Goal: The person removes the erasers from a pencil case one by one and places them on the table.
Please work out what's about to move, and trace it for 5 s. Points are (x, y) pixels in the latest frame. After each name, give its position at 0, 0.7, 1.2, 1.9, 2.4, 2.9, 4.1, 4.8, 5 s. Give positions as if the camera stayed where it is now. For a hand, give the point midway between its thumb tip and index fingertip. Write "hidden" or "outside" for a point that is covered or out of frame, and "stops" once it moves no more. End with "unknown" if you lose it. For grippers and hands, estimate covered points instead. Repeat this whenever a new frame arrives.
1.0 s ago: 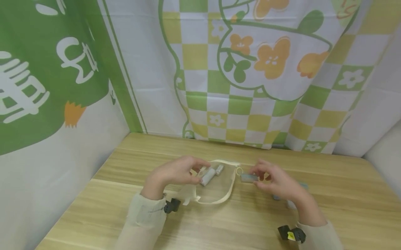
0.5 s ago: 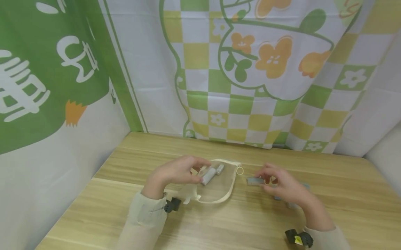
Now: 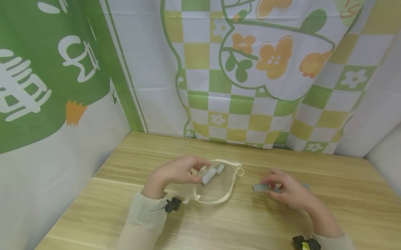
dark gray eraser: (261, 187) (269, 195) (273, 201) (274, 205) (275, 207) stops
right hand: (256, 187) (263, 194) (267, 199) (269, 203) (269, 205) (268, 206) (253, 189) (222, 178) (216, 177)

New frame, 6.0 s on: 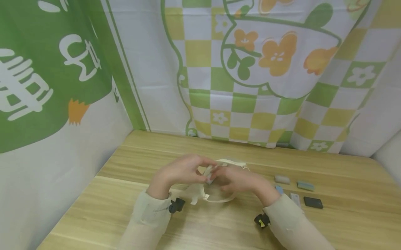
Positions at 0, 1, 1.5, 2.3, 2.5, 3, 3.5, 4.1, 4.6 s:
long white eraser: (211, 177) (212, 180) (218, 185) (218, 186) (217, 187) (217, 189) (219, 190) (225, 191) (231, 192)
right hand: (210, 183) (209, 180) (209, 184) (210, 186) (209, 186) (209, 188) (211, 189) (215, 190) (220, 192)

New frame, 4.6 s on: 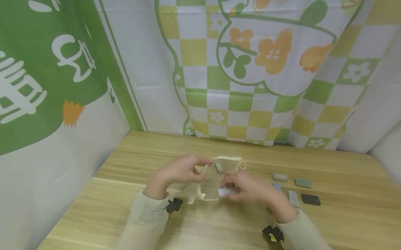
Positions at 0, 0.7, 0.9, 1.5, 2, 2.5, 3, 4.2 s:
long white eraser: (228, 192) (238, 193) (241, 193) (249, 195) (257, 197) (266, 199) (275, 203) (289, 208)
right hand: (218, 191) (226, 192) (229, 192) (235, 195) (244, 198) (253, 199) (261, 203) (274, 207)

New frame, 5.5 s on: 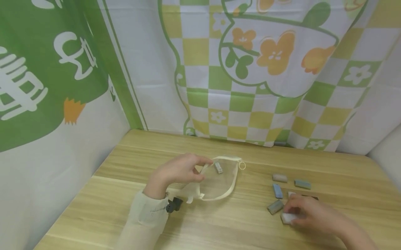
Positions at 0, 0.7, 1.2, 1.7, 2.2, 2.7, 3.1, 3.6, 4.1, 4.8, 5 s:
right hand: (278, 217) (276, 217) (268, 205) (251, 189) (233, 180) (218, 175) (213, 176) (210, 173) (209, 172) stops

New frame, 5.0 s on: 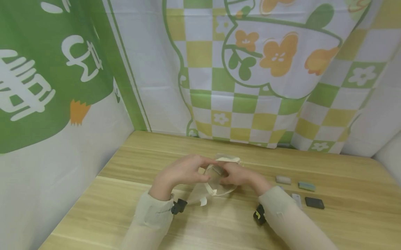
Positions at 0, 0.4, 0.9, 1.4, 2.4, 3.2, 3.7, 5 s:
small white printed eraser: (218, 171) (220, 175) (220, 177) (220, 179) (220, 179) (229, 181) (236, 187) (263, 196)
right hand: (210, 171) (212, 175) (211, 177) (212, 178) (212, 178) (220, 180) (227, 186) (252, 193)

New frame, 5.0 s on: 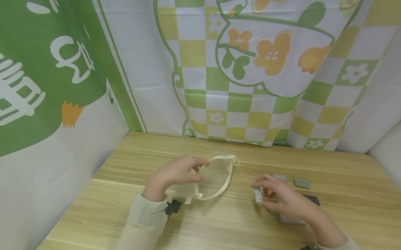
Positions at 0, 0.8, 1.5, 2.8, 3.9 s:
small white printed eraser: (258, 195) (271, 197) (287, 199) (310, 210) (313, 218)
right hand: (247, 193) (260, 195) (276, 198) (299, 208) (300, 216)

